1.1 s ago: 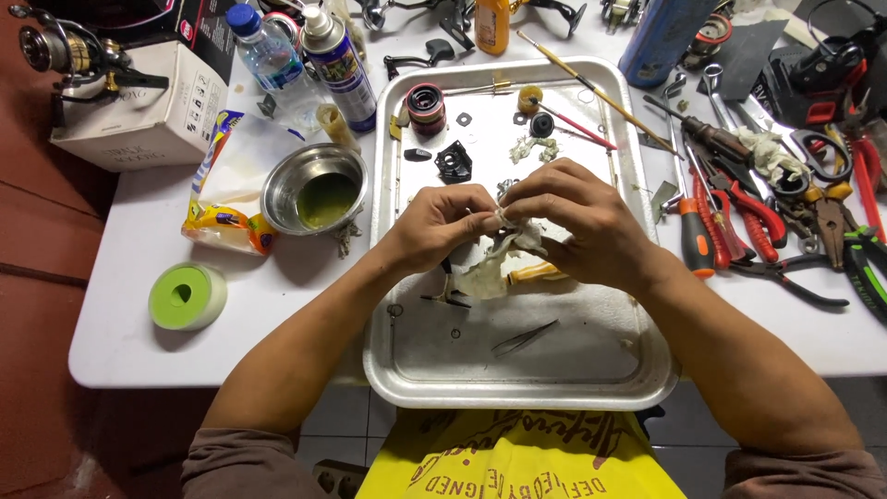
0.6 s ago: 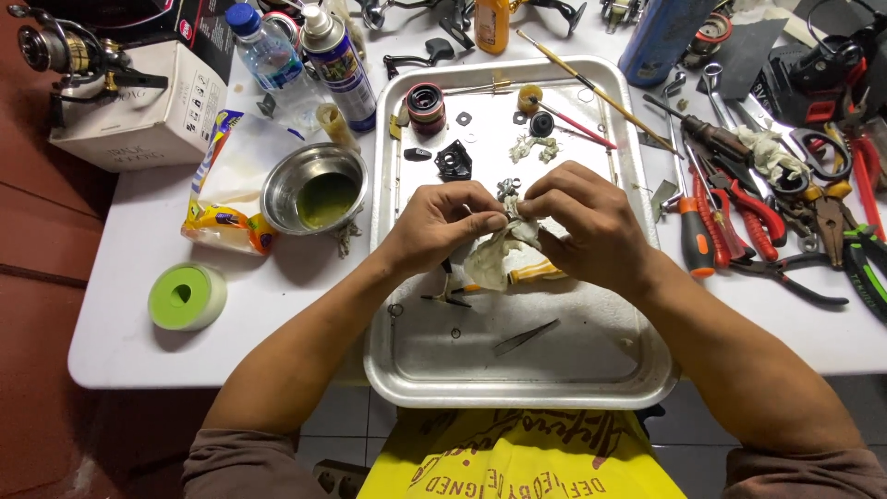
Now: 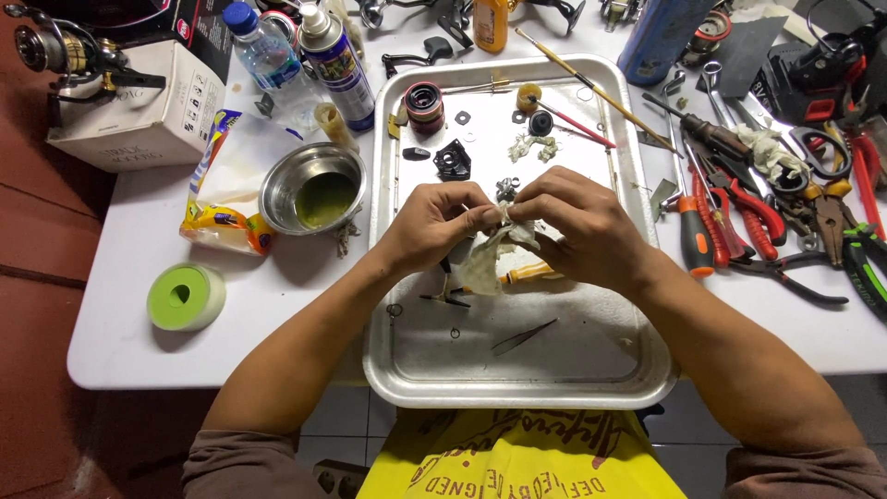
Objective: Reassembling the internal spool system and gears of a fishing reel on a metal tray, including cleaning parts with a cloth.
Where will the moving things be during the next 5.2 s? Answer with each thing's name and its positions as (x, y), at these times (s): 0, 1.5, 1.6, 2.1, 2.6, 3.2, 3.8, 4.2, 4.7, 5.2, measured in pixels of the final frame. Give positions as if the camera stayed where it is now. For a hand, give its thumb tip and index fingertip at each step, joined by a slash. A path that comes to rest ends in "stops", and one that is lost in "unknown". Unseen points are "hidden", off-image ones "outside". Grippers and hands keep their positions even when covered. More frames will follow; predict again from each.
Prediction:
crumpled white cloth: (493, 254) (512, 227) (518, 230) (515, 248) (526, 214) (515, 243) (516, 230) (571, 195) (542, 344) (585, 334)
left hand: (498, 209)/(497, 223) (492, 205)/(498, 204) (492, 204)/(499, 205) (499, 215)/(503, 220) (497, 211)/(492, 185) (513, 242)/(520, 202) (505, 232)/(510, 191) (501, 225)/(496, 184) (500, 222)/(495, 180) (520, 241)/(523, 219)
right hand: (509, 229)/(510, 220) (508, 213)/(502, 197) (513, 208)/(511, 200) (507, 230)/(516, 223) (523, 210)/(509, 187) (519, 222)/(516, 201) (525, 196)/(523, 224) (589, 158)/(581, 178) (570, 356)/(536, 322) (519, 239)/(522, 235)

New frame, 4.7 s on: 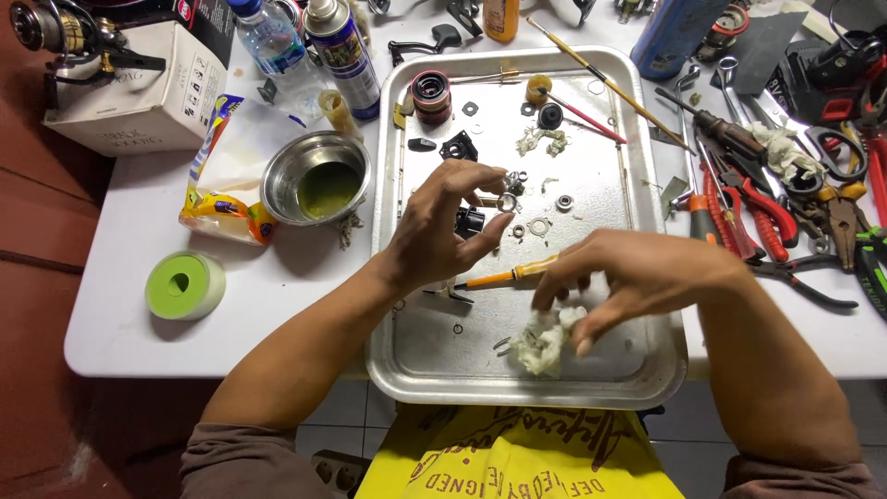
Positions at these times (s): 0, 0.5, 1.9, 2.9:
crumpled white cloth: (546, 341) (590, 333) stops
left hand: (508, 216)/(505, 173) (528, 236)/(533, 214) (452, 153)/(446, 140) (480, 176)/(477, 172)
right hand: (576, 355)/(541, 319) (527, 235)/(530, 231) (574, 181)/(584, 174) (548, 241)/(539, 211)

